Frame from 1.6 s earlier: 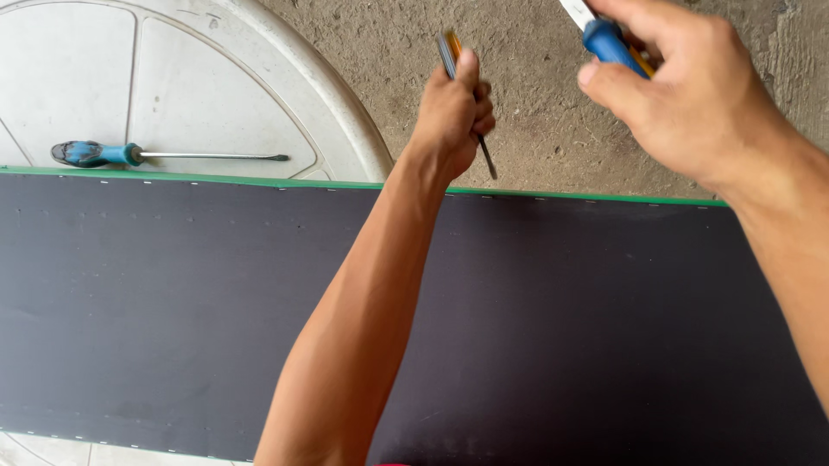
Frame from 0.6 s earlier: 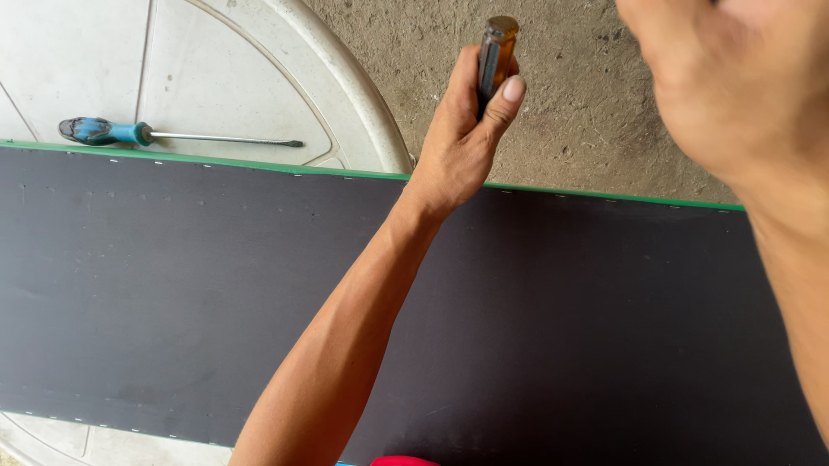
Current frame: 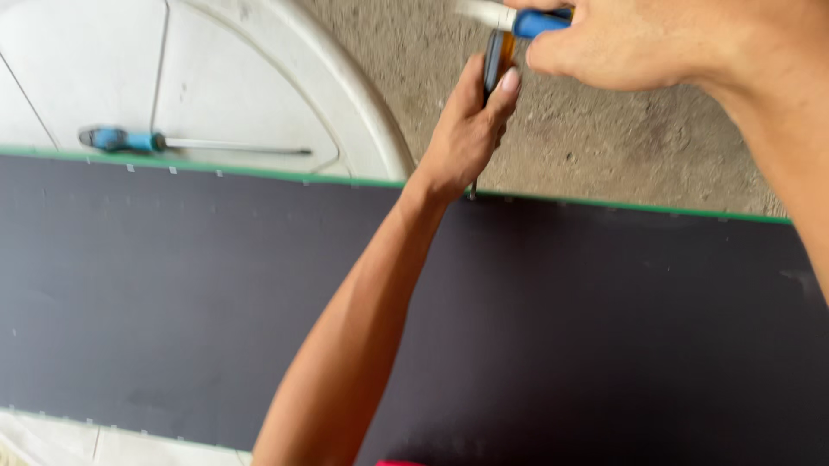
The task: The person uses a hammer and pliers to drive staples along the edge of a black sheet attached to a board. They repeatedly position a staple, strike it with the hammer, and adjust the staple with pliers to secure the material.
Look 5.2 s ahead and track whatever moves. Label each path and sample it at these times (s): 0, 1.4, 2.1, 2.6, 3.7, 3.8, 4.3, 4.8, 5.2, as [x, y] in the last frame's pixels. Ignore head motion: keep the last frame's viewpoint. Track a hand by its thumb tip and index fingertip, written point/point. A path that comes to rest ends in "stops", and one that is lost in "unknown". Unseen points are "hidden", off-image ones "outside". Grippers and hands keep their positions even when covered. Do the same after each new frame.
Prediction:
amber and black handled screwdriver: [495, 75] [399, 75] [427, 79] [436, 67] [433, 62] [455, 61] [451, 116] [327, 50] [321, 62]
blue and yellow needle-nose pliers: [534, 22] [526, 52] [472, 17] [470, 19] outside outside [574, 53] [534, 142] [510, 138]
left hand: [509, 72]/[504, 84] [410, 66]/[427, 86] [448, 75]/[451, 89] [454, 67]/[455, 85] [449, 56]/[453, 84] [470, 61]/[466, 90] [472, 99]/[465, 135] [322, 46]/[364, 83] [319, 64]/[361, 100]
right hand: [549, 46]/[570, 48] [507, 91]/outside [467, 46]/[464, 30] [469, 61]/[450, 3] outside outside [554, 81]/[571, 18] [515, 165]/[532, 114] [488, 161]/[505, 106]

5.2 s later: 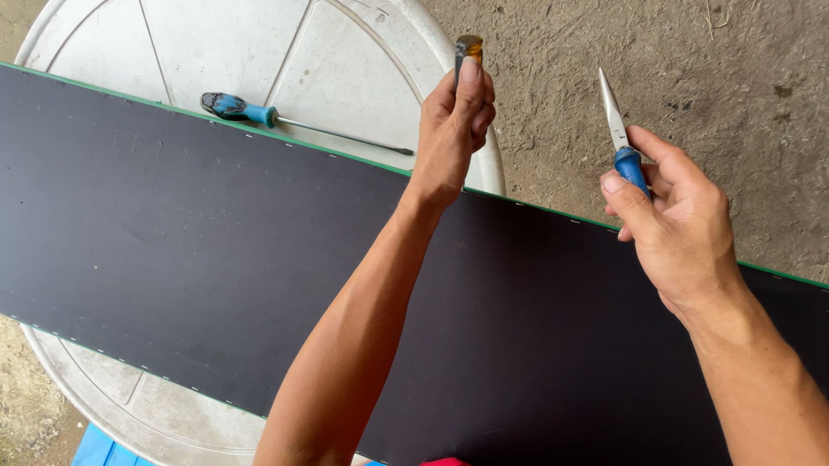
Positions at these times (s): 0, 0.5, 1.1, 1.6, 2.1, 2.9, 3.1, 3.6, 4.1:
amber and black handled screwdriver: [466, 65] [482, 96] [501, 87] [483, 98] [493, 89] [482, 61] [478, 60] [471, 60] [478, 85]
blue and yellow needle-nose pliers: [628, 163] [615, 91] outside [615, 57] [596, 211] [557, 279] [557, 279] [553, 278] [548, 278]
left hand: [469, 67]/[487, 106] [517, 91]/[499, 119] [531, 85]/[517, 109] [512, 87]/[498, 114] [510, 75]/[498, 111] [490, 46]/[510, 68] [487, 47]/[507, 69] [479, 49]/[503, 65] [494, 66]/[494, 71]
right hand: [606, 181]/[624, 133] [611, 108]/[631, 98] [550, 67]/[533, 35] [597, 90]/[613, 20] [574, 227]/[603, 178] [533, 295]/[563, 245] [531, 295]/[561, 246] [528, 294]/[559, 244] [522, 295]/[555, 244]

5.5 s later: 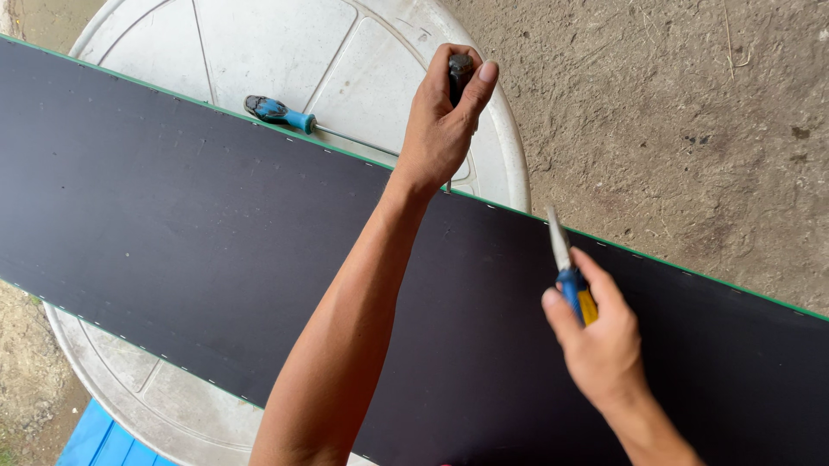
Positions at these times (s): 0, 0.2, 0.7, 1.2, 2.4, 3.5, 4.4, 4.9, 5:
amber and black handled screwdriver: [457, 83] [472, 82] [475, 81] [477, 76] [458, 60] [518, 78] [467, 53] [329, 43] [329, 45]
blue and yellow needle-nose pliers: [570, 282] [642, 90] [501, 47] [521, 41] [562, 305] [559, 304] [555, 301] [567, 301] [568, 301]
left hand: [493, 66]/[485, 81] [506, 73]/[494, 84] [511, 73]/[500, 83] [508, 67]/[494, 81] [477, 19]/[476, 67] [560, 60]/[533, 87] [501, 49]/[477, 54] [348, 12]/[355, 47] [349, 12]/[353, 56]
right hand: [547, 286]/[574, 237] [596, 136]/[624, 72] outside/[538, 2] [506, 61]/[499, 23] [540, 328]/[570, 279] [537, 328]/[568, 279] [534, 327]/[564, 276] [542, 324]/[576, 277] [543, 323]/[579, 276]

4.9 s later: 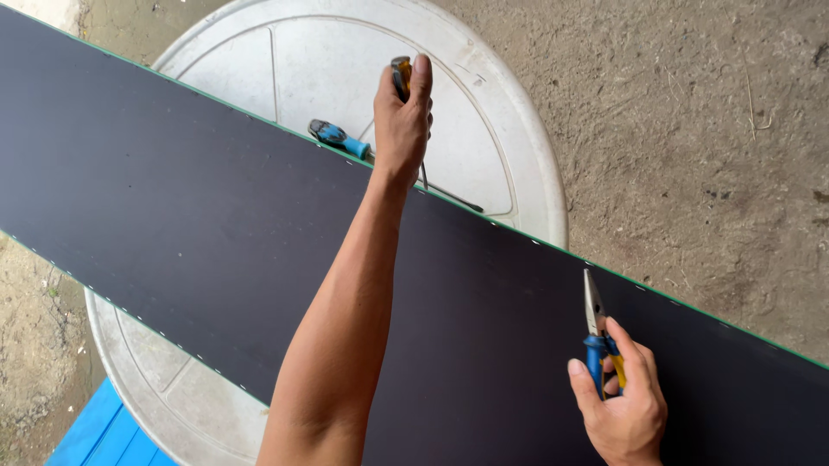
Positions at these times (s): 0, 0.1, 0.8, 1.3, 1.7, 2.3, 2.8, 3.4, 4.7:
amber and black handled screwdriver: [403, 85] [402, 86] [420, 95] [457, 108] [470, 105] [492, 99] [476, 108] [474, 100] [359, 78]
blue and yellow needle-nose pliers: [600, 344] [600, 344] [552, 264] [468, 85] [507, 94] [552, 106] [545, 334] [543, 332] [551, 329]
left hand: [426, 61]/[423, 90] [427, 61]/[421, 97] [446, 73]/[436, 106] [488, 97]/[472, 109] [499, 98]/[479, 117] [513, 101]/[489, 114] [497, 106]/[474, 122] [488, 94]/[482, 124] [360, 73]/[384, 93]
right hand: [572, 365]/[610, 321] [573, 364]/[612, 320] [529, 286]/[563, 233] [465, 61]/[486, 52] [468, 97]/[469, 58] [528, 136]/[551, 70] [520, 351]/[567, 305] [515, 353]/[559, 307] [523, 349]/[567, 304]

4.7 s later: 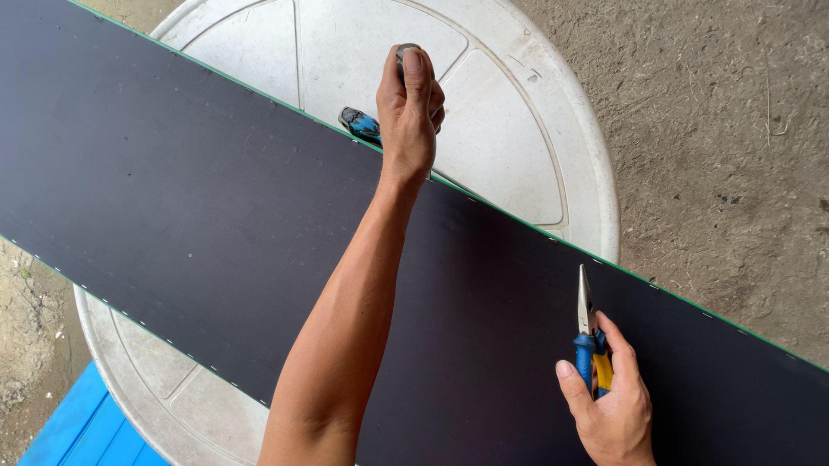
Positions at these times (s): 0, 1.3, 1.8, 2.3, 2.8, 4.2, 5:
amber and black handled screwdriver: [407, 65] [502, 83] [509, 86] [473, 93] [383, 52] [444, 60] [421, 33]
blue and yellow needle-nose pliers: [589, 344] outside [546, 41] [546, 299] [545, 315] outside [524, 324]
left hand: [412, 60]/[430, 83] [523, 97]/[497, 96] [525, 101]/[501, 98] [497, 97]/[474, 102] [412, 34]/[405, 60] [470, 71]/[450, 85] [448, 30]/[438, 61]
right hand: [560, 364]/[606, 318] [533, 41]/[541, 47] [548, 54]/[543, 30] [531, 330]/[562, 263] [526, 351]/[561, 294] [471, 67]/[473, 27] [514, 352]/[537, 293]

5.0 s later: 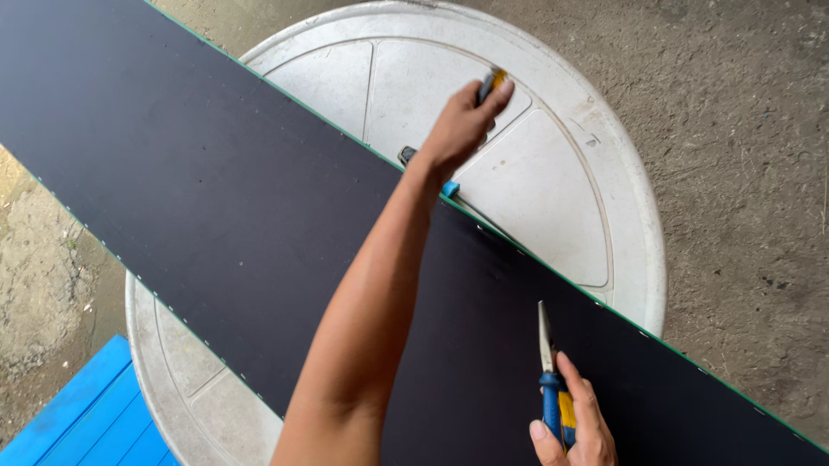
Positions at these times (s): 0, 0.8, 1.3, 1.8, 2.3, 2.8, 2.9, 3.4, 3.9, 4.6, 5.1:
amber and black handled screwdriver: [487, 91] [467, 111] [646, 215] outside outside outside outside outside [754, 317] outside outside
blue and yellow needle-nose pliers: [552, 383] [558, 370] [616, 460] outside outside outside outside outside outside outside outside
left hand: [514, 91]/[499, 116] [491, 100]/[476, 123] [670, 218]/[671, 214] outside outside outside outside outside [790, 316]/[768, 327] outside outside
right hand: [539, 412]/[568, 354] [544, 408]/[571, 343] outside/[596, 433] outside outside outside outside outside outside outside outside

